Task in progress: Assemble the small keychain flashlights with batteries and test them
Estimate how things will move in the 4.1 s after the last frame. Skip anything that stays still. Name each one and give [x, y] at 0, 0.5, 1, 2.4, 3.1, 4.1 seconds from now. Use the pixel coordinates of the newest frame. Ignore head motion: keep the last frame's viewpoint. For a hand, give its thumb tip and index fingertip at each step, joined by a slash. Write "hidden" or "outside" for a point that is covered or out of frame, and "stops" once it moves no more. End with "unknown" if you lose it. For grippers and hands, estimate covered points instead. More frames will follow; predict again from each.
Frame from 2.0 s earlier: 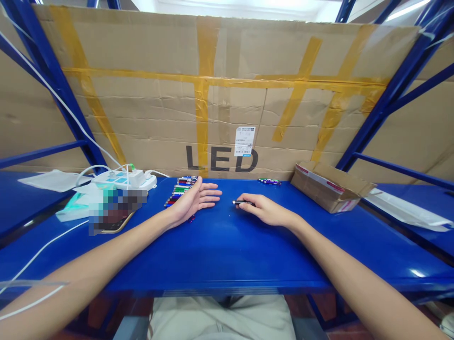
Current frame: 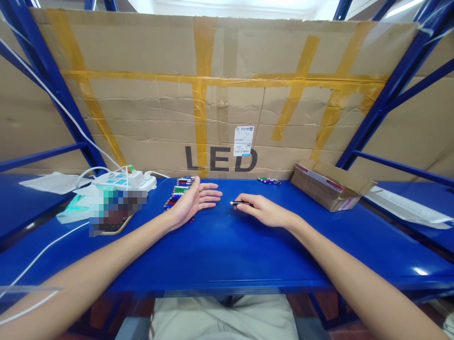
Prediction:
black keychain flashlight: [238, 203] [230, 213] [228, 216] [177, 225] [182, 218] hidden
left hand: [201, 174]/[218, 187] [227, 215]/[224, 215] [223, 215]/[223, 215] [170, 226]/[171, 224] [174, 218]/[178, 215] [217, 211]/[215, 211]
right hand: [236, 205]/[232, 209] [228, 215]/[232, 220] [227, 220]/[232, 224] [229, 217]/[228, 223] [231, 215]/[229, 220] [275, 184]/[272, 180]

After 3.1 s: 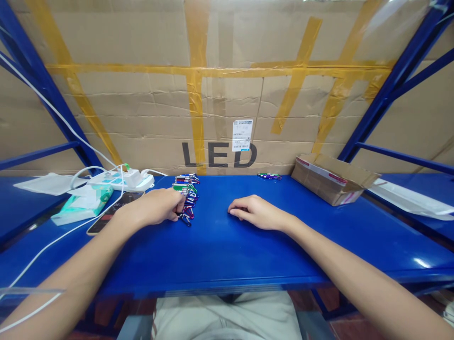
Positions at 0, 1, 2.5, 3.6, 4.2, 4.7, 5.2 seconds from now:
purple keychain flashlight: hidden hidden hidden [262, 190] [245, 202] [239, 215] [239, 215]
dark purple keychain flashlight: hidden hidden hidden [257, 186] [241, 198] [231, 210] [231, 210]
left hand: [172, 217]/[176, 214] [216, 208]/[215, 209] [217, 212]/[219, 209] [216, 210]/[218, 207] [217, 211]/[219, 207] [218, 215]/[219, 211] [220, 217]/[223, 210]
right hand: [231, 212]/[229, 217] [276, 179]/[272, 175] [270, 182]/[266, 173] [263, 190]/[261, 187] [248, 203]/[249, 201] [246, 194]/[248, 194] [266, 181]/[265, 172]

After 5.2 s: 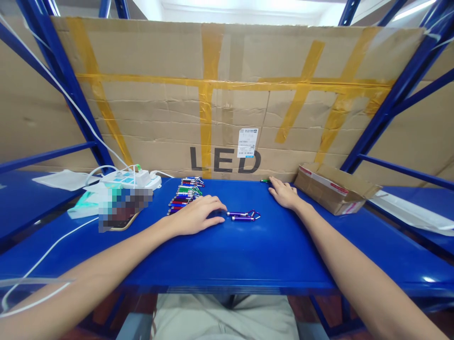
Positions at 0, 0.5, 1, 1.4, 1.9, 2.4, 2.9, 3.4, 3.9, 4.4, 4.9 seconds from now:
purple keychain flashlight: [243, 219] [243, 219] [243, 219] [243, 219] [243, 219] [238, 216] [238, 207] [230, 207] [227, 202] [226, 200] [224, 199]
green keychain flashlight: [265, 180] [269, 182] [259, 187] [236, 202] [233, 206] stops
left hand: [224, 219]/[226, 213] [222, 217]/[225, 210] [221, 216]/[225, 208] [222, 216]/[225, 208] [222, 217]/[226, 210] [221, 215]/[224, 206] [222, 212]/[223, 204] [229, 209]/[229, 207] [221, 202]/[225, 200] stops
right hand: [268, 187]/[268, 178] [274, 187]/[269, 182] [266, 187]/[261, 187] [244, 203]/[241, 204] [239, 213]/[242, 211] [238, 221]/[241, 217] [237, 206]/[238, 209] [231, 206]/[230, 211] [235, 202]/[237, 211] [237, 198]/[235, 199] [240, 196]/[237, 196]

